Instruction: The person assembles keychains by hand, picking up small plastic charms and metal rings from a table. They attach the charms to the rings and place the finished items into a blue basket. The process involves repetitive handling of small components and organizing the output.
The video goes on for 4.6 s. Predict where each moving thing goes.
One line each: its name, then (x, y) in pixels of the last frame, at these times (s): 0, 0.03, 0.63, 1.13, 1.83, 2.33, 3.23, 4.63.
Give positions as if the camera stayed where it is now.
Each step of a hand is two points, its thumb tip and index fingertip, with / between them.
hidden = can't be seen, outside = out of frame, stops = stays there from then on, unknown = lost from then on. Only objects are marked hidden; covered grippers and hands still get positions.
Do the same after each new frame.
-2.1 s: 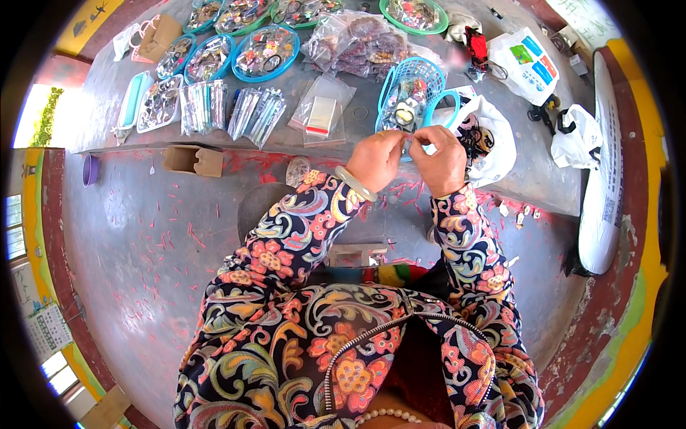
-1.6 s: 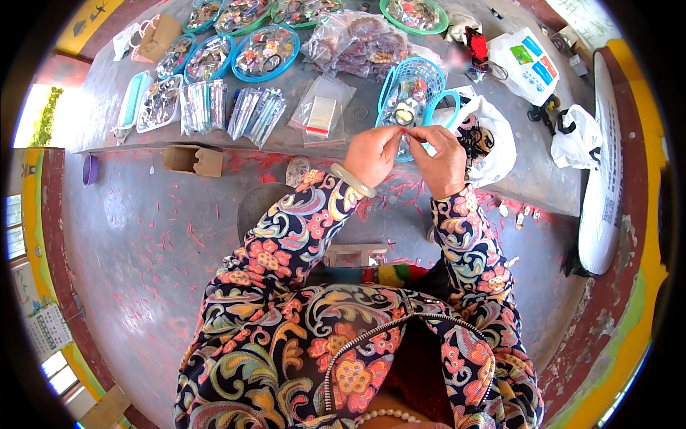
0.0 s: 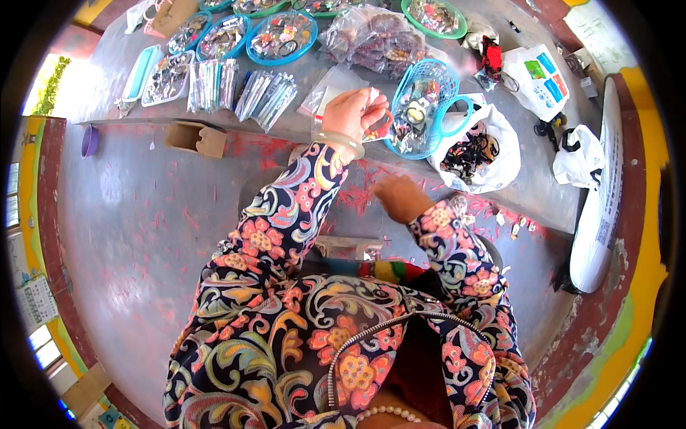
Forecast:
red-orange cord bracelet with charm: (377, 122) (379, 124) (387, 125) (396, 135) (410, 147) (414, 157) stops
small clear plastic bag: (375, 107) (377, 109) (387, 104) (401, 113) (421, 131) (420, 135) (417, 134) (422, 142)
left hand: (370, 91)/(379, 93) (369, 92)/(378, 94) (377, 90)/(386, 93) (390, 96)/(400, 103) (415, 123)/(423, 122) (410, 126)/(416, 125) (405, 119)/(415, 119) (415, 141)/(419, 138)
right hand: (387, 199)/(378, 189) (387, 200)/(378, 188) (399, 202)/(380, 199) (425, 143)/(420, 145) (434, 133)/(431, 131) (432, 136)/(429, 130) (438, 136)/(430, 133) (435, 142)/(433, 141)

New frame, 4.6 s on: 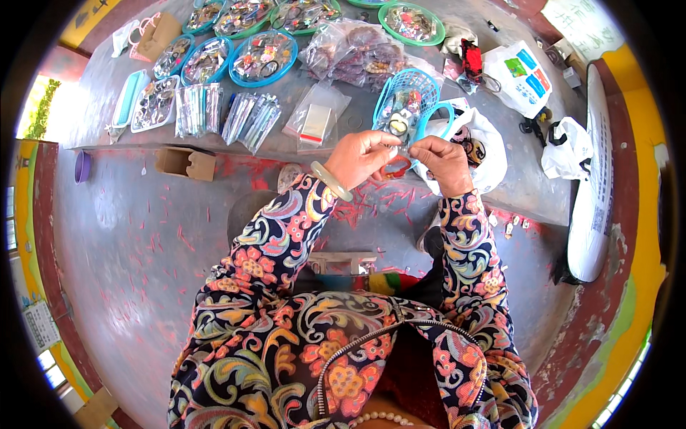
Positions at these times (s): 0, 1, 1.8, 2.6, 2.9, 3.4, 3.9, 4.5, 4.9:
red-orange cord bracelet with charm: (394, 167) (388, 163) (399, 144) (397, 144) (396, 147) (397, 148) (392, 142) (393, 139) (397, 130)
small clear plastic bag: (401, 153) (394, 146) (399, 141) (398, 141) (398, 143) (398, 143) (393, 140) (395, 134) (399, 129)
left hand: (393, 153)/(398, 150) (385, 134)/(389, 143) (380, 150)/(387, 145) (380, 145)/(383, 143) (380, 150)/(382, 149) (379, 144)/(384, 144) (375, 137)/(379, 138) (382, 137)/(383, 134) (385, 142)/(385, 135)
right hand: (414, 152)/(412, 151) (410, 150)/(407, 156) (420, 139)/(415, 141) (414, 143)/(408, 142) (413, 145)/(409, 144) (413, 142)/(408, 145) (408, 147)/(404, 151) (402, 151)/(400, 155) (403, 148)/(402, 151)

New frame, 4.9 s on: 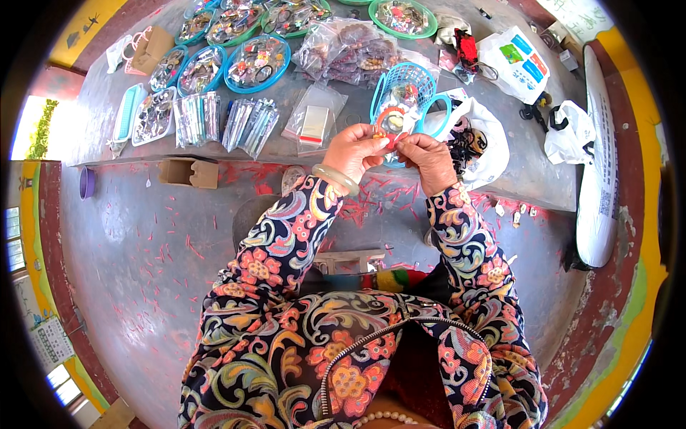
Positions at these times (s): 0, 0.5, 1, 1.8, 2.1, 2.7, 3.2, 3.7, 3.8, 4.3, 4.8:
red-orange cord bracelet with charm: (393, 125) (392, 135) (398, 149) (399, 141) (398, 145) (399, 134) (395, 139) (398, 152) (398, 153) (396, 154) (399, 161)
small clear plastic bag: (396, 124) (395, 133) (401, 147) (399, 141) (398, 145) (399, 136) (395, 146) (398, 151) (398, 152) (396, 154) (399, 160)
left hand: (382, 139)/(382, 132) (390, 148)/(389, 142) (389, 142)/(392, 143) (375, 130)/(379, 131) (376, 131)/(381, 134) (385, 139)/(386, 140) (374, 132)/(378, 131) (386, 142)/(390, 141) (388, 144)/(391, 142) (383, 144)/(387, 142) (391, 151)/(394, 147)
right hand: (401, 143)/(400, 146) (412, 134)/(407, 140) (414, 132)/(410, 132) (428, 127)/(414, 130) (422, 128)/(411, 133) (429, 128)/(417, 128) (421, 127)/(409, 124) (417, 133)/(411, 132) (418, 133)/(412, 132) (412, 132)/(406, 132) (409, 136)/(405, 136)

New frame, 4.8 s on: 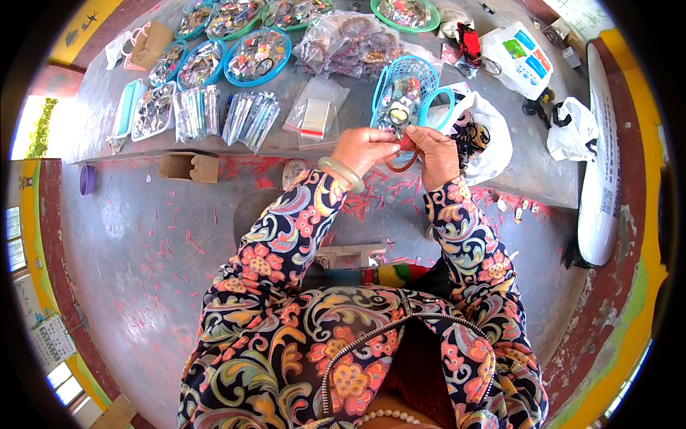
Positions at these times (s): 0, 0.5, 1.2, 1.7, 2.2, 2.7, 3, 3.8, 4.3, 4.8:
red-orange cord bracelet with charm: (402, 154) (395, 145) (397, 146) (396, 145) (391, 148) (395, 154) (392, 146) (375, 126) (381, 133) (412, 112)
small clear plastic bag: (402, 153) (395, 145) (397, 146) (397, 149) (392, 148) (395, 154) (392, 147) (375, 130) (381, 138) (410, 115)
left hand: (394, 144)/(397, 140) (389, 138)/(391, 137) (393, 143)/(392, 141) (391, 138)/(390, 137) (392, 137)/(396, 135) (398, 145)/(398, 144) (390, 136)/(392, 136) (367, 113)/(373, 110) (374, 121)/(380, 119) (367, 124)/(373, 125)
right hand: (412, 129)/(408, 130) (422, 124)/(412, 126) (420, 125)/(413, 127) (416, 126)/(409, 126) (411, 130)/(406, 130) (410, 131)/(404, 131) (419, 123)/(407, 126) (382, 150)/(376, 152) (396, 142)/(392, 140) (419, 117)/(418, 117)

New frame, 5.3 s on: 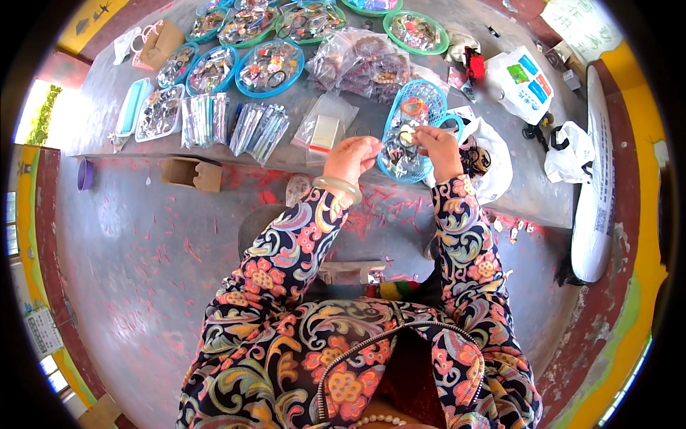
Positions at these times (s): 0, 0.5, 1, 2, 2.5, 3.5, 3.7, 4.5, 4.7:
stack of small clear bags with red strip: (324, 134) (324, 134) (324, 131) (385, 119) (412, 168) (407, 170) (408, 169) (408, 173) (414, 175)
left hand: (365, 139)/(372, 140) (292, 123)/(299, 123) (324, 138)/(311, 137) (383, 130)/(383, 119) (409, 177)/(410, 166) (400, 166)/(403, 164) (403, 166)/(406, 166) (402, 170)/(407, 166) (414, 189)/(417, 167)
right hand: (421, 133)/(416, 130) (354, 245)/(351, 240) (367, 233)/(369, 228) (426, 155)/(419, 152) (433, 151)/(433, 155) (430, 150)/(433, 156) (430, 150)/(430, 156) (423, 159)/(426, 152) (426, 161)/(430, 155)

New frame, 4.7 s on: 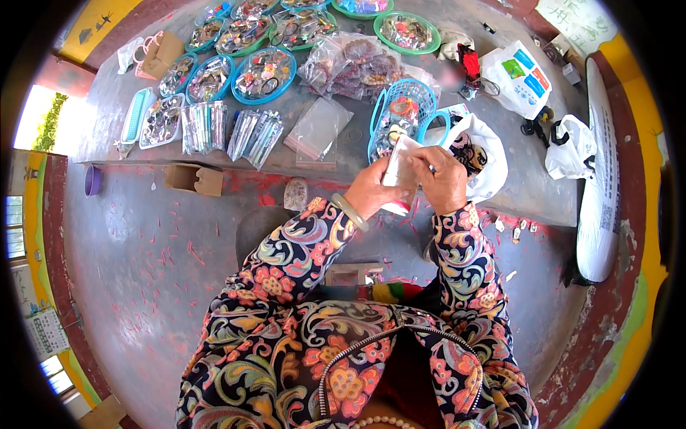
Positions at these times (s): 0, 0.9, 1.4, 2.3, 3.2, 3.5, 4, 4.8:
stack of small clear bags with red strip: (401, 175) (402, 191) (318, 167) (324, 148) stops
small clear bag with red strip: hidden (418, 173) (406, 151) (389, 142) (414, 162) (411, 159) (404, 154) (401, 155)
left hand: (404, 189)/(407, 167) (395, 204)/(401, 182) (320, 168)/(319, 166) (368, 142)/(378, 140) (399, 169)/(407, 164) (396, 166)/(403, 164) (389, 164)/(398, 160) (383, 152)/(390, 149)
right hand: (414, 161)/(418, 154) (439, 144)/(441, 145) (438, 142)/(433, 143) (406, 175)/(396, 164) (423, 176)/(420, 173) (420, 174)/(417, 172) (413, 173)/(412, 171) (416, 168)/(424, 168)

